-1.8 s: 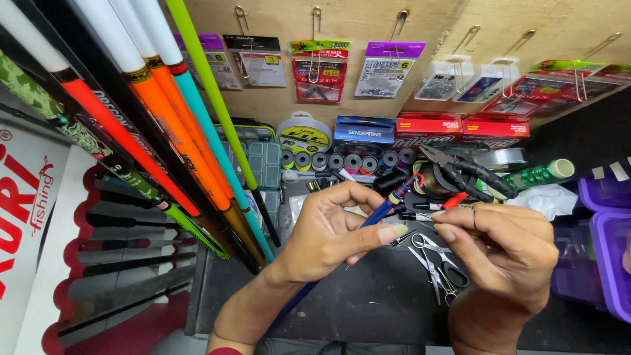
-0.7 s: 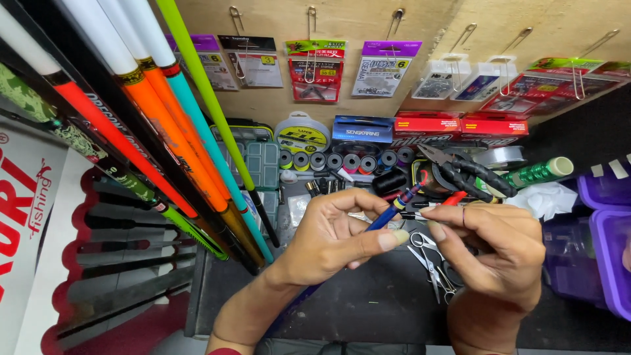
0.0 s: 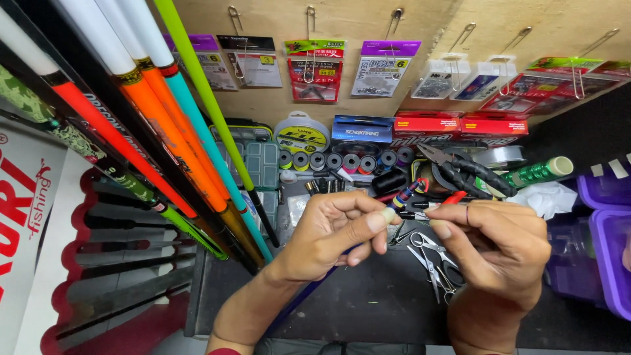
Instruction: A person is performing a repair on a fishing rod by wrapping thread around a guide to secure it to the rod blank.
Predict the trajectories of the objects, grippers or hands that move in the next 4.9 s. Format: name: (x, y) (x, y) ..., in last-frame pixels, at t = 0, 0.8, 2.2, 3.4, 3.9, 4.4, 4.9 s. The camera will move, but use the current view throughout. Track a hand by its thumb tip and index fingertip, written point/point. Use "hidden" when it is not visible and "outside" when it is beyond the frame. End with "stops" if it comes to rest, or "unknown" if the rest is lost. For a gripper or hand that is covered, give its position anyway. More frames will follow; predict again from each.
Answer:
dark blue fishing rod: (379, 219) (382, 220) (392, 219) (368, 239) (364, 240) (362, 256) (367, 299)
thin black wrapping thread: (415, 209) (417, 200) (419, 209) (418, 203) (429, 187) (426, 210) (424, 233)
left hand: (386, 223)/(396, 222) (393, 233)/(391, 223) (399, 230)/(405, 230) (401, 222)/(405, 199) (396, 219)/(400, 197) (394, 233)/(398, 213) (405, 272)/(411, 258)
right hand: (433, 219)/(433, 212) (430, 224)/(436, 198) (428, 218)/(430, 210) (427, 212)/(429, 208) (487, 219)/(455, 225) (496, 190)/(484, 175) (453, 271)/(422, 228)

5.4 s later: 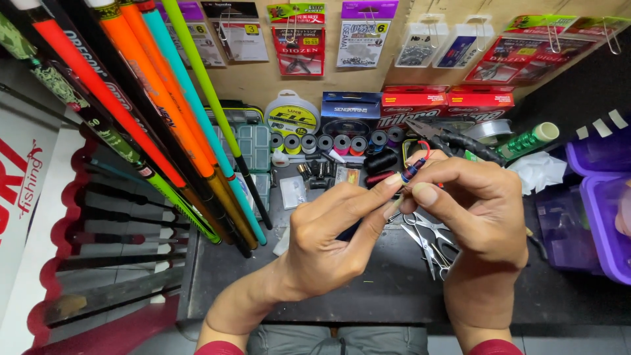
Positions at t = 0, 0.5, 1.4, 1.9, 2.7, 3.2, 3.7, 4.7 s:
dark blue fishing rod: (351, 230) (351, 220) (330, 211) (340, 214) (341, 186) (353, 178) (343, 182) (334, 198)
thin black wrapping thread: (410, 182) (408, 172) (390, 150) (411, 148) (396, 130) (397, 130) (392, 130) (400, 130)
left hand: (387, 205)/(393, 181) (385, 192)/(390, 169) (360, 176)/(363, 155) (368, 181)/(373, 160) (361, 196)/(356, 161) (360, 188)/(352, 187) (362, 194)/(354, 171) (368, 177)/(363, 148)
right hand: (418, 190)/(412, 195) (431, 176)/(425, 184) (404, 150)/(400, 153) (428, 152)/(422, 141) (424, 171)/(418, 111) (420, 172)/(414, 113) (420, 170)/(413, 111) (417, 165)/(413, 109)

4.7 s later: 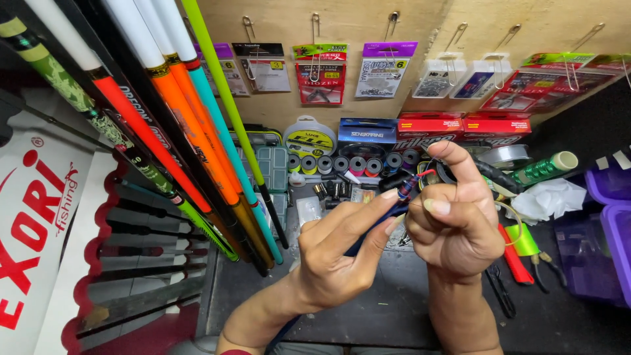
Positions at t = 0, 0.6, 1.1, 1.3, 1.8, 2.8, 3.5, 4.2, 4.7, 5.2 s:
dark blue fishing rod: (359, 242) (354, 231) (376, 236) (361, 227) (373, 218) (345, 301) (315, 339) outside outside outside
thin black wrapping thread: (421, 171) (414, 160) (454, 147) (436, 153) (480, 165) (397, 228) (404, 337) (408, 325) (416, 341) (413, 338)
left hand: (392, 220)/(388, 196) (384, 202)/(385, 181) (408, 215)/(413, 193) (392, 206)/(392, 183) (403, 199)/(407, 175) (380, 272)/(380, 249) (345, 309)/(340, 285) outside/(369, 340) outside/(384, 330) outside
right hand: (438, 206)/(434, 150) (460, 200)/(422, 118) (538, 182)/(424, 115) (547, 178)/(426, 125) (467, 179)/(443, 163) (472, 260)/(398, 214) outside (453, 353)/(434, 336) outside/(440, 346) (442, 354)/(438, 337)

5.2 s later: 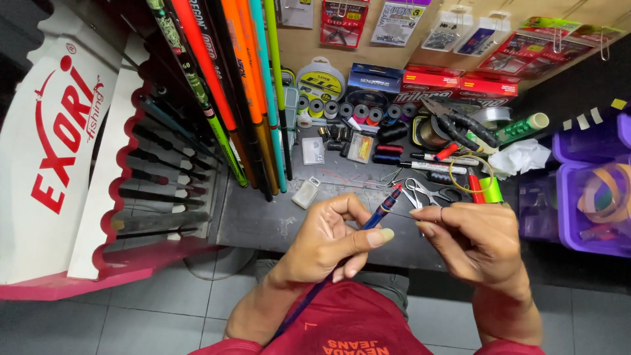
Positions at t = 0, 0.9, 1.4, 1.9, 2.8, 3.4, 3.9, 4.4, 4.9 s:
dark blue fishing rod: (365, 229) (366, 240) (357, 246) (334, 242) (332, 246) (330, 242) (332, 239) (336, 234) (350, 245)
thin black wrapping thread: (400, 215) (404, 211) (402, 207) (387, 184) (371, 203) (374, 198) (379, 193) (377, 188) (383, 203)
left hand: (383, 236)/(365, 228) (391, 232)/(380, 206) (383, 225)/(386, 203) (358, 216)/(359, 197) (356, 222)/(358, 203) (353, 217)/(356, 199) (357, 213)/(366, 197) (360, 207)/(369, 190) (374, 216)/(381, 201)
right hand: (420, 223)/(419, 214) (418, 221)/(416, 210) (415, 217)/(415, 209) (403, 190)/(401, 183) (380, 207)/(368, 203) (382, 203)/(371, 204) (396, 192)/(384, 195) (392, 199)/(393, 188) (407, 203)/(358, 188)

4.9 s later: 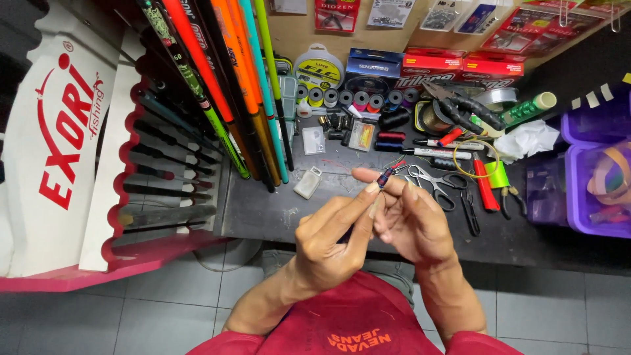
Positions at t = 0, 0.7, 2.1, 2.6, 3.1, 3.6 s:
dark blue fishing rod: (347, 233) (352, 235) (355, 249) (357, 238) (349, 226) (309, 211)
thin black wrapping thread: (383, 191) (400, 179) (410, 179) (412, 175) (382, 188) hidden
left hand: (371, 204)/(378, 188) (370, 205)/(381, 191) (376, 222)/(383, 227) (386, 222)/(381, 199) (369, 203)/(373, 186) (320, 202)/(317, 185)
right hand: (406, 190)/(357, 177) (417, 187)/(415, 180) (429, 219)/(429, 156) (429, 207)/(426, 157) (399, 188)/(393, 168) (447, 203)/(447, 202)

